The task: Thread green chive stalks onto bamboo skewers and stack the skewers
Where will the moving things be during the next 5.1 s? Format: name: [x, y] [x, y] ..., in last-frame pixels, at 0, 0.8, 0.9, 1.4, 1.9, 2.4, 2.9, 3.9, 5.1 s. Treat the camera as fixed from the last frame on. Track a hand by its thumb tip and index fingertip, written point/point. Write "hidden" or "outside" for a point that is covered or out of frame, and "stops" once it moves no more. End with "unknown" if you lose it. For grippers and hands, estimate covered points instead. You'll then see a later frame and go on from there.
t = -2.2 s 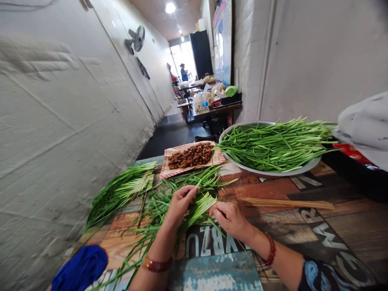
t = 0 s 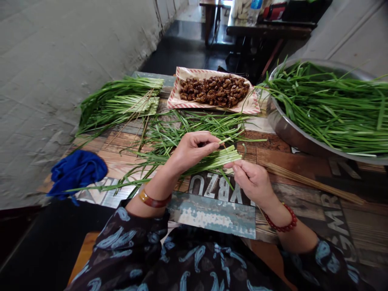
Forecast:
bamboo skewer with green chives: [219, 159] [220, 159] [220, 159] [219, 155] [218, 157] [215, 158] [217, 155] [217, 156] [211, 160]
left hand: [221, 146]/[223, 148] [223, 150]/[222, 154] [224, 150]/[224, 151] [223, 145]/[221, 153] [224, 147]/[210, 160] [224, 155]/[213, 163] [227, 164]/[219, 168] [228, 162]/[220, 169] [218, 139]/[219, 138]
right hand: [234, 168]/[225, 170] [233, 167]/[227, 171] [233, 167]/[226, 172] [232, 166]/[226, 170] [232, 166]/[225, 172] [229, 166]/[224, 175] [226, 165]/[220, 173] [226, 165]/[221, 174] [230, 166]/[223, 174]

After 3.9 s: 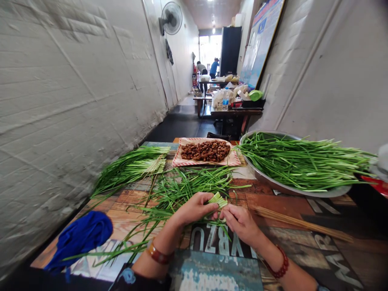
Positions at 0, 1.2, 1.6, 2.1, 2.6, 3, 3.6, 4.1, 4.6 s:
single green chive stalk: hidden hidden hidden hidden [235, 167] [208, 159] [215, 185] [218, 188] [220, 192]
left hand: [223, 206]/[219, 215] [214, 188]/[215, 188] [227, 176]/[224, 177] [233, 180]/[232, 180] [236, 171]/[231, 172] [215, 146]/[214, 146] [216, 188]/[215, 189] [218, 191]/[219, 193] [221, 194]/[220, 196]

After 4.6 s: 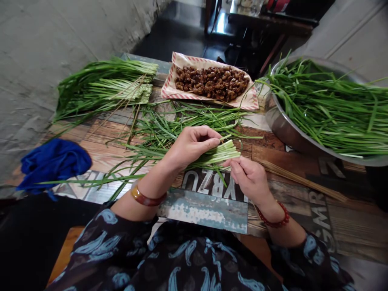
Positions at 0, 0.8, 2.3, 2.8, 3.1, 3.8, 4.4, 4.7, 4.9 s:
bamboo skewer with green chives: [218, 155] [217, 156] [215, 158] [213, 159] [214, 158] [211, 154] stops
single green chive stalk: [223, 139] [221, 138] [217, 143] [217, 145] hidden hidden hidden hidden hidden
left hand: [223, 143]/[221, 144] [220, 143]/[217, 143] [217, 151]/[214, 151] [216, 154]/[217, 153] [220, 150]/[218, 159] [224, 158]/[219, 162] [219, 140]/[216, 145] [220, 145]/[214, 151] [222, 149]/[215, 153]
right hand: [231, 164]/[223, 167] [230, 165]/[220, 165] [227, 165]/[221, 171] [226, 163]/[221, 171] [226, 163]/[220, 168] [226, 161]/[220, 167] [225, 158]/[219, 165] stops

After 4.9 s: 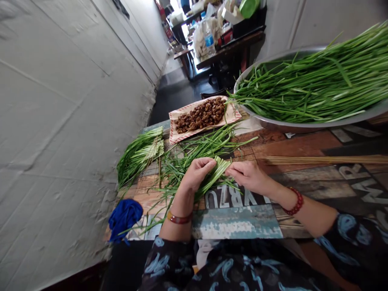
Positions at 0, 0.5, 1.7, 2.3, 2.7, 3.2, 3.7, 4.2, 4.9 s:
bamboo skewer with green chives: [216, 172] [217, 170] [223, 174] [225, 174] [224, 176] [219, 171] stops
left hand: [220, 165]/[219, 170] [224, 170]/[224, 173] [232, 175]/[226, 180] [233, 176]/[226, 181] [233, 177]/[229, 181] [224, 169]/[222, 175] [195, 152]/[198, 151] [206, 145]/[208, 145] [206, 130]/[206, 131]
right hand: [228, 171]/[228, 178] [228, 172]/[226, 172] [231, 167]/[231, 168] [233, 167]/[233, 170] [231, 168]/[227, 166] [229, 173]/[230, 180] stops

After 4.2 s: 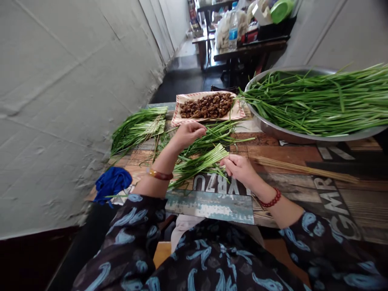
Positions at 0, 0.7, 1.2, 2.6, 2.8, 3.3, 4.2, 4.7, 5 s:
single green chive stalk: hidden [211, 117] [201, 119] [210, 142] [210, 142] [210, 143] [212, 146] hidden hidden
left hand: [206, 132]/[208, 133] [210, 116]/[210, 118] [203, 118]/[202, 120] [211, 146]/[210, 147] [211, 145]/[210, 147] [211, 146]/[210, 149] [212, 148]/[214, 152] [210, 147]/[207, 156] [206, 139]/[207, 141]

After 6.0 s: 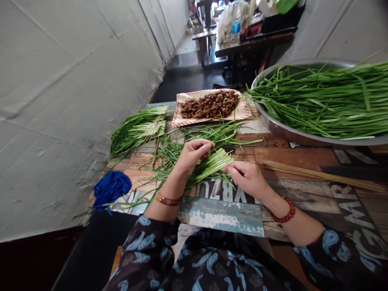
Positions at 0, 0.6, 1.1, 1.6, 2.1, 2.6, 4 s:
left hand: [213, 146]/[213, 148] [215, 149]/[217, 152] [215, 149]/[217, 153] [214, 148]/[217, 152] [214, 147]/[217, 153] [214, 148]/[218, 150] [202, 139]/[207, 138]

